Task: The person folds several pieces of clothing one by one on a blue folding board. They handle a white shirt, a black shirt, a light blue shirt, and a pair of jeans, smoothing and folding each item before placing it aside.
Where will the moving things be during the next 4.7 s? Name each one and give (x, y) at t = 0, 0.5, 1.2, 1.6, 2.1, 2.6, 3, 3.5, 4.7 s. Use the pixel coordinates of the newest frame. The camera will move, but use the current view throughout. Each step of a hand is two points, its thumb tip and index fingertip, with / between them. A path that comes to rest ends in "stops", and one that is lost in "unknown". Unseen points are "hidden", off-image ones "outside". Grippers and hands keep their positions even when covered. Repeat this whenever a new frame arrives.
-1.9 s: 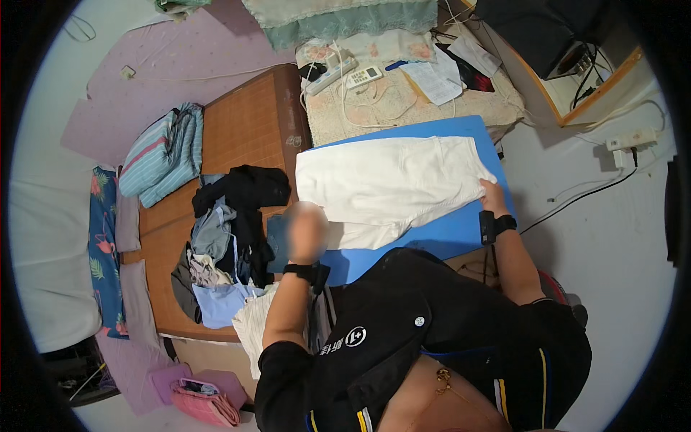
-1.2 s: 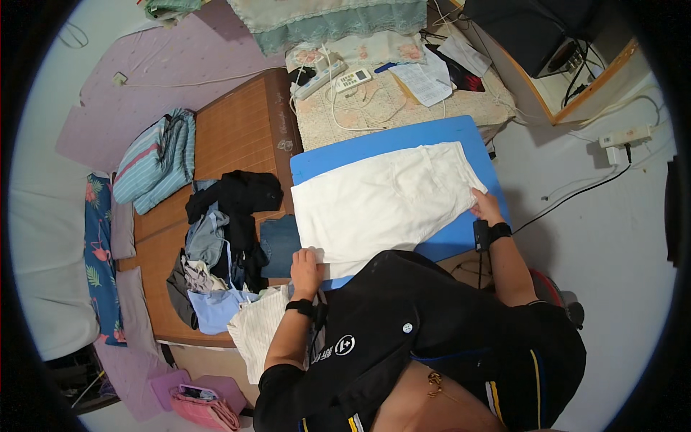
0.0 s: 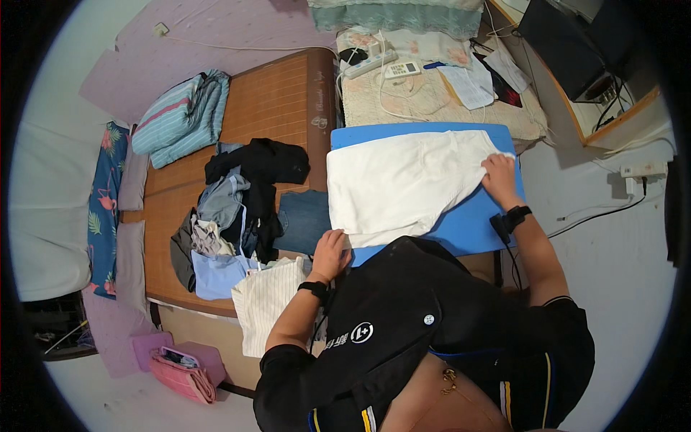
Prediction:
white trousers: (406, 181) (393, 157) (379, 119) (392, 126) (412, 136) (410, 179) (413, 179) (421, 171) (400, 179)
left hand: (345, 250)/(345, 235) (343, 235)/(342, 223) (332, 194)/(332, 187) (300, 179)/(295, 177) (307, 171)/(304, 166) (323, 218)/(323, 212) (386, 198)/(383, 185) (441, 217)/(443, 169) (390, 198)/(398, 188)
right hand: (487, 174)/(484, 167) (474, 101)/(471, 91) (461, 42)/(456, 31) (513, 75)/(512, 63) (522, 128)/(523, 117) (486, 206)/(487, 196) (497, 190)/(500, 192) (503, 173)/(497, 165) (458, 219)/(463, 200)

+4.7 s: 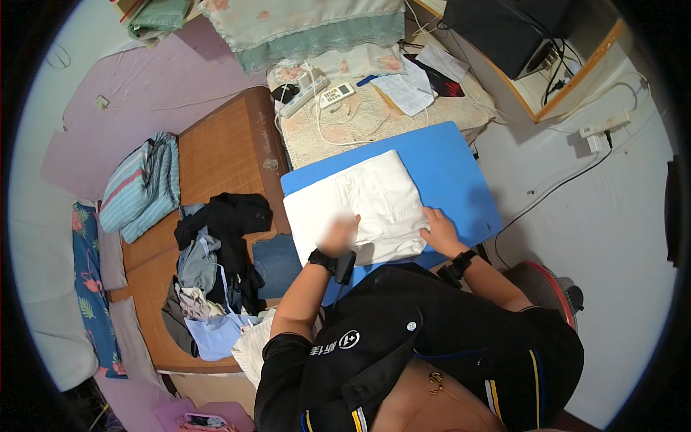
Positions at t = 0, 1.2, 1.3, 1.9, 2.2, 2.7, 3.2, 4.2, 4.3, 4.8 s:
white trousers: (358, 207) (386, 202) (383, 202) (382, 200) (386, 198) (418, 190) (413, 194) (396, 201) (386, 202) (354, 212)
left hand: (354, 229)/(358, 217) (310, 242)/(304, 238) (299, 247)/(294, 242) (295, 246)/(292, 243) (282, 224)/(280, 218) (415, 225)/(400, 203) (344, 214)/(329, 212) (383, 237)/(373, 213) (372, 226)/(366, 212) (327, 234)/(331, 237)
right hand: (425, 229)/(426, 209) (487, 180)/(489, 177) (486, 180)/(492, 174) (398, 216)/(396, 208) (409, 213)/(407, 208) (440, 214)/(436, 213) (480, 192)/(489, 185) (442, 179)/(441, 170) (411, 181)/(412, 171) (367, 220)/(367, 209)

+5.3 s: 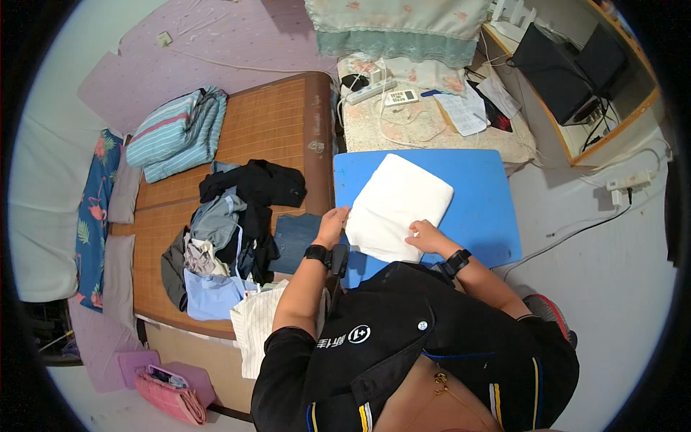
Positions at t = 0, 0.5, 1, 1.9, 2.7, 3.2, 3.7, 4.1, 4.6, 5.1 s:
white trousers: (398, 206) (389, 212) (389, 218) (390, 220) (398, 217) (382, 221) (287, 233) (297, 248) (285, 246) (288, 242)
left hand: (347, 208)/(351, 212) (346, 223)/(346, 227) (332, 209)/(335, 212) (328, 206)/(332, 212) (383, 229)/(358, 203) (359, 234)/(348, 235) (293, 255)/(297, 254) (309, 266)/(314, 274) (286, 263)/(283, 260) (256, 272)/(260, 268)
right hand: (408, 239)/(413, 228) (407, 171)/(417, 158) (420, 186)/(427, 184) (425, 172)/(429, 179) (423, 209)/(431, 189) (413, 220)/(410, 212) (306, 208)/(301, 203) (310, 225)/(309, 219) (300, 236)/(304, 235) (295, 204)/(295, 198)

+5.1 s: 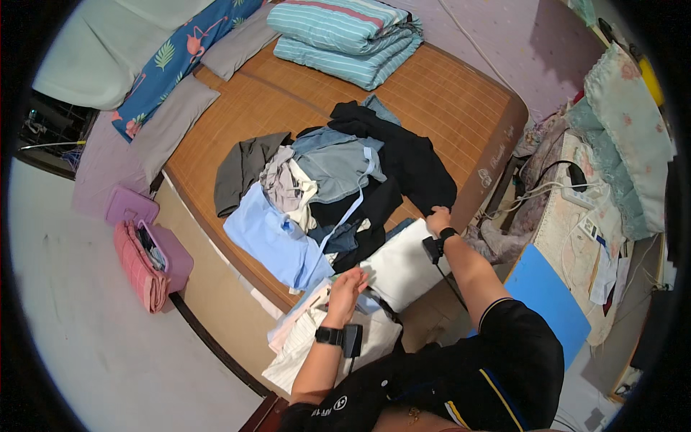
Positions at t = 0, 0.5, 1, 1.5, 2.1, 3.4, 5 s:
black trousers: (410, 158) (407, 158) (438, 166) (535, 242) (553, 302) (500, 310) (478, 295)
left hand: (356, 275)/(361, 270) (360, 279)/(366, 276) (377, 275)/(383, 273) (466, 276)/(452, 233) (547, 315)/(541, 283) (512, 368)/(527, 367) (509, 305)/(515, 298)
right hand: (430, 217)/(432, 210) (432, 211)/(432, 207) (500, 178)/(499, 171) (628, 287)/(628, 279) (611, 364)/(613, 361) (547, 353)/(545, 340) (527, 337)/(529, 329)

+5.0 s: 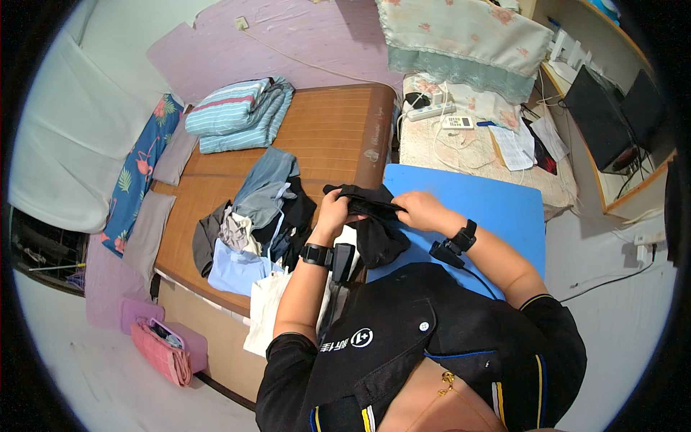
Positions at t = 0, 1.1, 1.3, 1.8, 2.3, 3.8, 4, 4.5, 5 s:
black trousers: (373, 221) (370, 140) (364, 118) (364, 92) (355, 108) (448, 230) (450, 232) (459, 235) (462, 236)
left hand: (350, 196)/(359, 191) (362, 205)/(353, 193) (364, 200)/(351, 181) (388, 171)/(360, 151) (305, 168)/(303, 166) (362, 248)/(363, 237) (370, 245)/(368, 230) (438, 200)/(435, 191) (459, 209)/(460, 193)
right hand: (399, 213)/(399, 207) (389, 100)/(389, 108) (402, 47)/(394, 56) (393, 14)/(388, 39) (432, 7)/(417, 6) (523, 259)/(528, 267) (523, 260)/(524, 262) stops

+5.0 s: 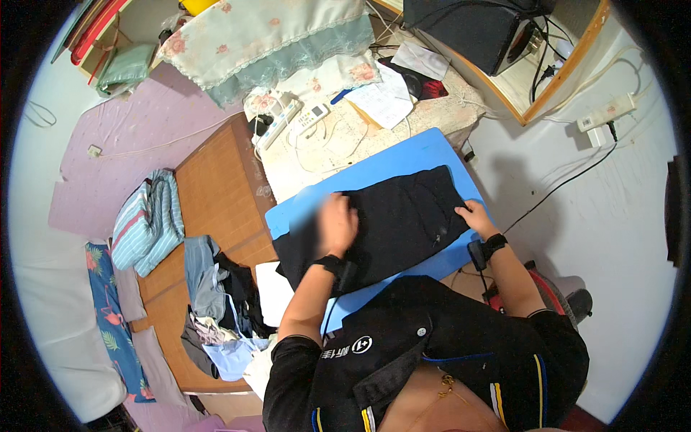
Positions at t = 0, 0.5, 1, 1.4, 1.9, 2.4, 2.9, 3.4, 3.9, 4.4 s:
black trousers: (378, 229) (375, 226) (345, 241) (337, 240) (343, 237) (381, 225) (377, 226) (374, 227) (363, 231) (394, 222)
left hand: (355, 212)/(346, 196) (397, 225)/(375, 194) (389, 220)/(389, 212) (356, 237)/(354, 237) (357, 248)/(342, 233) (324, 264)/(309, 253) (290, 281)/(302, 284) (289, 276)/(295, 272) (261, 275)/(256, 274) (366, 266)/(372, 250)
right hand: (457, 210)/(462, 207) (465, 194)/(466, 192) (398, 230)/(401, 212) (365, 269)/(361, 251) (402, 224)/(409, 222) (480, 181)/(485, 177) (433, 210)/(440, 190) (392, 266)/(388, 257) (396, 251)/(394, 252) (407, 226)/(398, 231)

